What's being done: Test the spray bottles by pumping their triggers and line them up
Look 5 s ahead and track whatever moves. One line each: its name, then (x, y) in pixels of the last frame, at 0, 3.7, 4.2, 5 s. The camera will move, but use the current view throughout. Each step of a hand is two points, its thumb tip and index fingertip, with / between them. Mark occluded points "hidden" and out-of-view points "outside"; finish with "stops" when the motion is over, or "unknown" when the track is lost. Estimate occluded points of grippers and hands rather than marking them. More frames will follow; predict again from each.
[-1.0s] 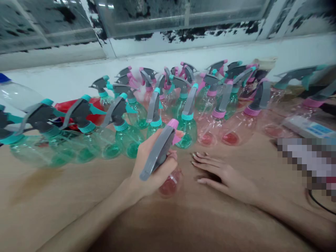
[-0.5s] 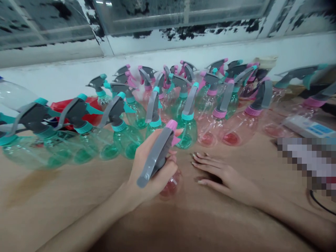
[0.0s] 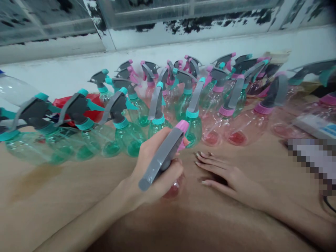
pink spray bottle with grey trigger head: (168, 165) (300, 188) (304, 122) (287, 109)
left hand: (175, 160)/(188, 151) (309, 215)/(278, 148) (256, 169)/(251, 178) (276, 164)/(269, 173)
right hand: (205, 183)/(195, 164) (294, 202)/(303, 166) (294, 128)/(302, 115) (281, 117)/(291, 101)

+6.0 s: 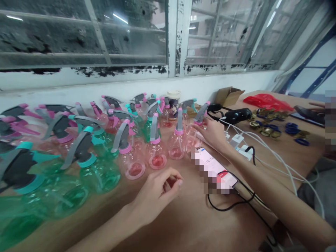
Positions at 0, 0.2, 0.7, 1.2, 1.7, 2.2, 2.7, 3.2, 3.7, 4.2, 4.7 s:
pink spray bottle with grey trigger head: (197, 129) (209, 132) (143, 198) outside (72, 251) (77, 251) outside outside outside outside outside
left hand: (179, 182)/(179, 185) (171, 189)/(173, 191) (108, 248)/(106, 199) outside outside/(33, 251) outside/(44, 234) outside outside/(45, 243) outside/(53, 234) outside outside/(53, 237)
right hand: (192, 122)/(196, 125) (204, 127)/(208, 128) (107, 242)/(117, 234) outside outside/(84, 233) (115, 244)/(113, 221) (115, 244)/(109, 224) (116, 242)/(112, 222) unknown

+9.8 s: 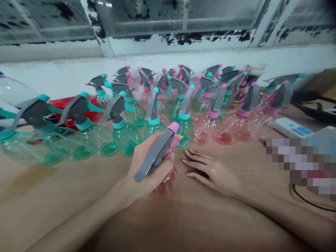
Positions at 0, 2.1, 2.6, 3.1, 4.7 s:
pink spray bottle with grey trigger head: (163, 166) (299, 109) (278, 111) (289, 110) (289, 110)
green spray bottle with grey trigger head: (18, 141) hidden hidden hidden outside
left hand: (172, 154)/(184, 142) (211, 159)/(210, 150) (216, 155)/(215, 147) (211, 155)/(210, 148) (19, 157)/(8, 152)
right hand: (191, 174)/(184, 162) (288, 112)/(295, 105) (271, 114)/(274, 106) (290, 122)/(302, 106) (99, 230)/(98, 230)

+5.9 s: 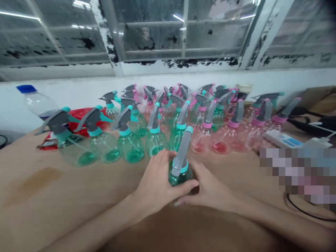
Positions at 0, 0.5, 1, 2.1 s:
green spray bottle with grey trigger head: (180, 168) (174, 169) hidden (164, 165)
left hand: (194, 181)/(180, 161) (184, 157)/(184, 144) unknown
right hand: (177, 205)/(176, 160) (170, 209)/(170, 161) (182, 199)/(179, 166) (183, 186)/(177, 172)

